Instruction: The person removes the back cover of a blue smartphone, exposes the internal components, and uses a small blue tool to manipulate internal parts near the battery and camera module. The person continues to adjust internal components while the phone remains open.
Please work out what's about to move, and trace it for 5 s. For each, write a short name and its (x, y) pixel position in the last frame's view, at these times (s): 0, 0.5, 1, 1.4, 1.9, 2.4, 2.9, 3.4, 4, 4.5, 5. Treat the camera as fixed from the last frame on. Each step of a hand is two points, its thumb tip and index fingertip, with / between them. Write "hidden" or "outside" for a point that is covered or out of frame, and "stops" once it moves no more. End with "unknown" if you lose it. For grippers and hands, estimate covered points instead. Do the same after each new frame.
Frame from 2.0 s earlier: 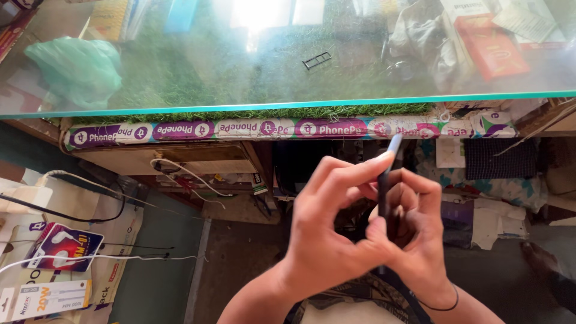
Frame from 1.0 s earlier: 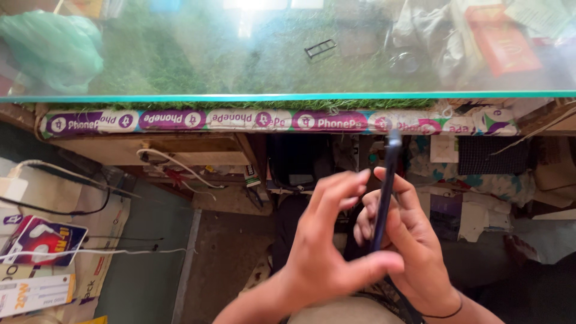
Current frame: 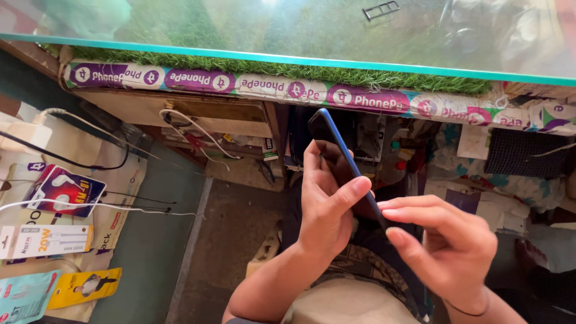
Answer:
blue smartphone body: (347, 176) (348, 181) (340, 178) (342, 179) (352, 188) (352, 198) (360, 209) (368, 227) (374, 229) (390, 236) (393, 242)
blue phone back cover: (354, 171) (361, 178) (361, 173) (369, 175) (383, 189) (382, 200) (392, 212) (402, 231) (382, 195) (394, 214) (416, 238)
left hand: (363, 182)/(337, 147) (377, 198)/(337, 144) (378, 196)/(318, 135) (382, 206)/(322, 139) (389, 242)/(328, 146) (386, 249)/(326, 150) (388, 264)/(336, 163) (389, 282)/(345, 176) (385, 276)/(353, 176) (374, 264)/(369, 185) (368, 267)/(376, 192)
right hand: (390, 229)/(393, 209) (398, 240)/(394, 230) (395, 229)/(394, 223) (390, 224)/(394, 219) (398, 224)/(398, 212) (391, 230)/(390, 210) (393, 240)/(415, 179) (408, 243)/(409, 193) (426, 220)/(418, 210) (425, 234)/(428, 225) (403, 218)/(427, 224)

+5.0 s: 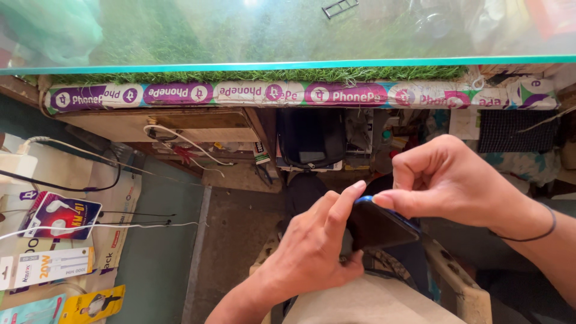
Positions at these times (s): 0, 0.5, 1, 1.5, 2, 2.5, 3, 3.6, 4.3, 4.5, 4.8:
blue smartphone body: (380, 225) (367, 237) (363, 249) (359, 242) (358, 237) (363, 238) (371, 241) (380, 230) (385, 250) (380, 248) (376, 247)
blue phone back cover: (400, 219) (388, 233) (381, 243) (371, 235) (366, 232) (372, 232) (381, 236) (394, 227) (406, 252) (397, 249) (388, 246)
left hand: (359, 253)/(355, 179) (365, 286)/(373, 191) (369, 270)/(391, 205) (353, 254)/(396, 197) (344, 253)/(401, 196) (345, 260)/(397, 202) (361, 267)/(386, 206) (351, 262)/(386, 207) (357, 279)/(392, 213) (350, 278)/(386, 217) (347, 277)/(383, 214)
right hand: (388, 201)/(411, 203) (402, 260)/(431, 226) (392, 244)/(410, 220) (380, 232)/(400, 180) (376, 225)/(397, 165) (382, 232)/(397, 169) (387, 232)/(407, 180) (398, 235)/(417, 191) (401, 240)/(418, 206) (396, 238)/(410, 210) (388, 241)/(398, 209)

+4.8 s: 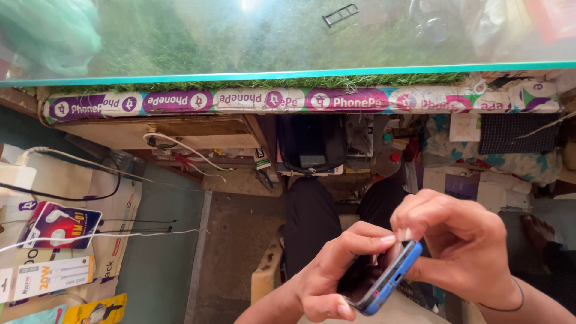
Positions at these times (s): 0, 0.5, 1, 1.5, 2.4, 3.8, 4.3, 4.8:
blue smartphone body: (380, 277) (361, 256) (342, 251) (343, 249) (370, 262) (398, 299) (351, 253) (345, 246)
blue phone back cover: (394, 277) (368, 254) (348, 253) (348, 250) (376, 263) (403, 302) (357, 251) (350, 243)
left hand: (346, 313)/(388, 238) (341, 295)/(367, 217) (317, 266)/(366, 218) (322, 273)/(363, 210) (344, 285)/(394, 214) (360, 278)/(407, 263) (322, 255)/(355, 216) (324, 243)/(316, 200)
right hand: (394, 270)/(406, 235) (370, 267)/(376, 221) (356, 261)/(371, 234) (361, 276)/(369, 243) (446, 276)/(454, 217) (369, 241)/(410, 252) (367, 311)/(384, 263) (372, 302)/(374, 259)

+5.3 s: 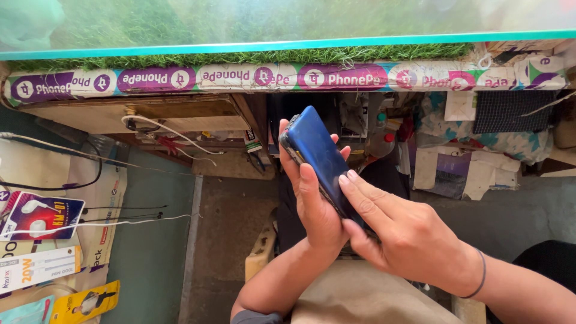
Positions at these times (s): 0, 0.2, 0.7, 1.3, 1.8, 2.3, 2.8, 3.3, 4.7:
blue smartphone body: (315, 171) (314, 171) (309, 169) (303, 163) (308, 162) (317, 162) (319, 168) (316, 175) hidden
blue phone back cover: (322, 167) (321, 167) (317, 164) (310, 158) (315, 158) (323, 158) (352, 160) (365, 146) (344, 195)
left hand: (301, 165)/(282, 125) (303, 166)/(280, 127) (297, 168)/(273, 126) (275, 154)/(272, 114) (273, 143)/(317, 123) (279, 145)/(324, 120) (285, 165)/(275, 116) (264, 178)/(271, 120) (264, 202)/(296, 134)
right hand: (350, 224)/(348, 181) (348, 223)/(345, 181) (347, 219)/(344, 180) (358, 223)/(342, 189) (349, 220)/(340, 194) (341, 225)/(375, 157) (391, 226)/(378, 165) (432, 220)/(386, 172) (400, 189)/(389, 156)

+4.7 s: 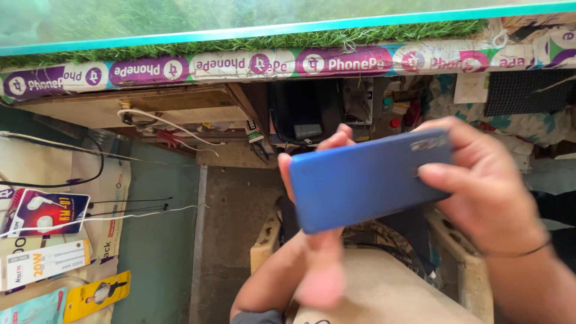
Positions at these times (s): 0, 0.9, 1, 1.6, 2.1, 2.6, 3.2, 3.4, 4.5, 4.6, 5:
blue smartphone body: hidden (350, 230) (350, 242) (299, 188) (299, 196) (308, 185) (309, 178) (313, 178) (323, 157) (323, 152) (324, 148)
blue phone back cover: (371, 180) (354, 228) (354, 242) (305, 183) (323, 179) (342, 169) (304, 208) (306, 224) (287, 214) (284, 203) (283, 197)
left hand: (295, 189)/(318, 122) (315, 248)/(368, 177) (321, 274)/(367, 193) (267, 202)/(313, 140) (264, 201)/(333, 154) (270, 197)/(320, 144) (262, 209)/(306, 138) (260, 202)/(297, 138) (283, 140)/(304, 116) (284, 135)/(304, 111) (281, 130)/(306, 106)
right hand: (428, 173)/(416, 140) (350, 295)/(391, 227) (360, 309)/(389, 249) (317, 233)/(338, 190) (339, 239)/(370, 180) (368, 237)/(381, 181) (322, 239)/(331, 258) (329, 254)/(328, 284) (292, 256)/(293, 239) (300, 241)/(291, 227) (301, 229)/(291, 217)

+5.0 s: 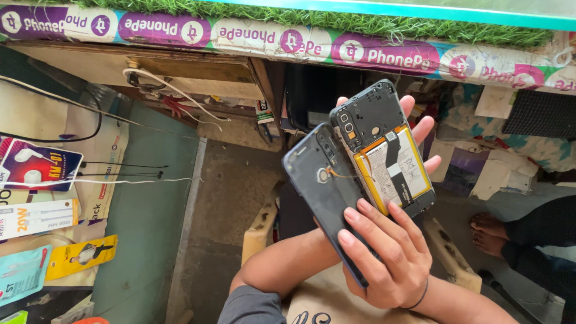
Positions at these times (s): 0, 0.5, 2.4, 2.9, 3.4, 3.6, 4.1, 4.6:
blue smartphone body: (383, 151) (383, 161) (244, 120) (230, 163) (238, 222) (242, 227) (249, 236) (274, 211)
blue phone back cover: (331, 202) (329, 210) (200, 162) (181, 211) (190, 278) (193, 283) (204, 293) (232, 256)
clear plastic tool box: hidden hidden hidden (343, 110) (331, 198) (336, 198) (330, 190) (339, 185)
small blue screwdriver: hidden hidden hidden hidden hidden hidden (311, 206) (332, 197)
left hand: (334, 121)/(372, 98) (335, 130)/(384, 108) (198, 98)/(223, 71) (175, 145)/(198, 112) (181, 202)/(203, 179) (184, 198)/(213, 187) (192, 214)/(227, 192) (234, 202)/(247, 169)
right hand: (351, 243)/(350, 233) (333, 257)/(359, 248) outside (353, 133)/(381, 129) (347, 223)/(370, 212) (357, 217)/(380, 204) (345, 189)/(353, 186) (313, 207)/(315, 200)

